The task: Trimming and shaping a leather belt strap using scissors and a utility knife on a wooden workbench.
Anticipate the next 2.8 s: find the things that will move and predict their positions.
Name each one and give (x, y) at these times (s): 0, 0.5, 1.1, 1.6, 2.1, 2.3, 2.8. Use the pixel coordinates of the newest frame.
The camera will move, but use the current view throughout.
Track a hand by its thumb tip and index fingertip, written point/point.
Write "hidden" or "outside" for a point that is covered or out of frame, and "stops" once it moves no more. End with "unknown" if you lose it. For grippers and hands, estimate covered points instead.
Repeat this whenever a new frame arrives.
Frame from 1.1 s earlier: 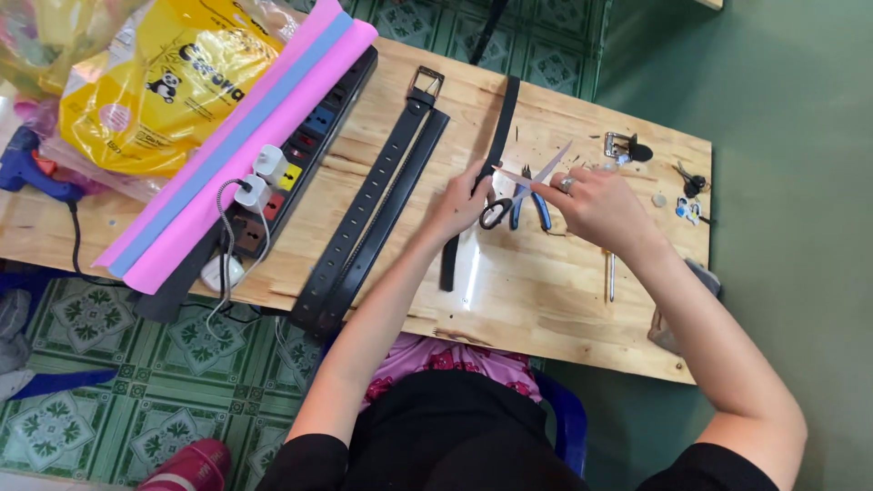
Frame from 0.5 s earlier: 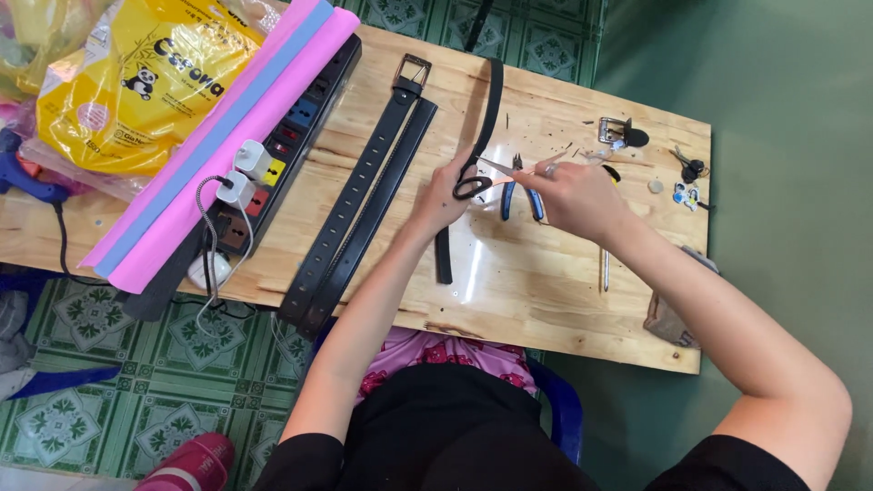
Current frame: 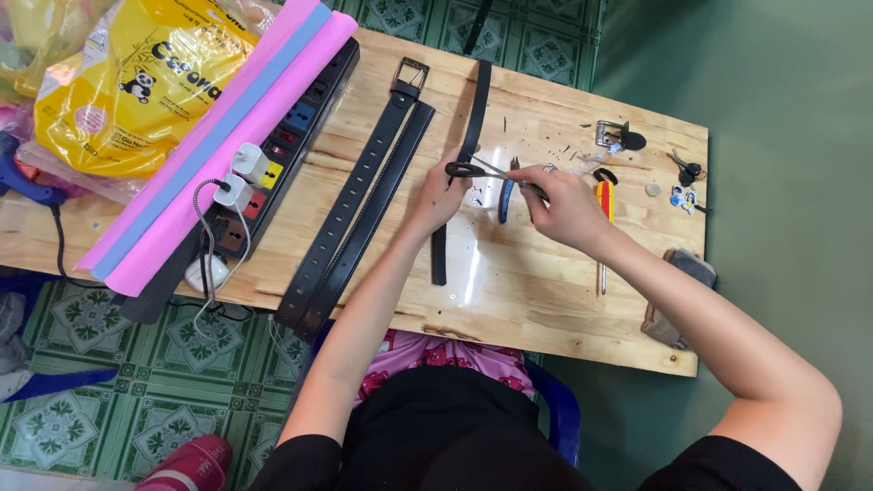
black-handled scissors: (506, 175) (507, 183) (506, 183) (527, 192) (534, 205) (531, 208) (528, 214)
left hand: (464, 165)/(479, 143) (471, 162)/(479, 148) (476, 160)/(484, 143) (468, 157)/(479, 175) (475, 159)/(481, 185) (488, 178)/(477, 187) (492, 176)/(470, 192)
right hand: (524, 193)/(512, 176) (535, 198)/(513, 187) (532, 198)/(513, 189) (544, 214)/(533, 197) (542, 225)/(541, 213) (539, 227)/(538, 216) (538, 232)/(539, 217)

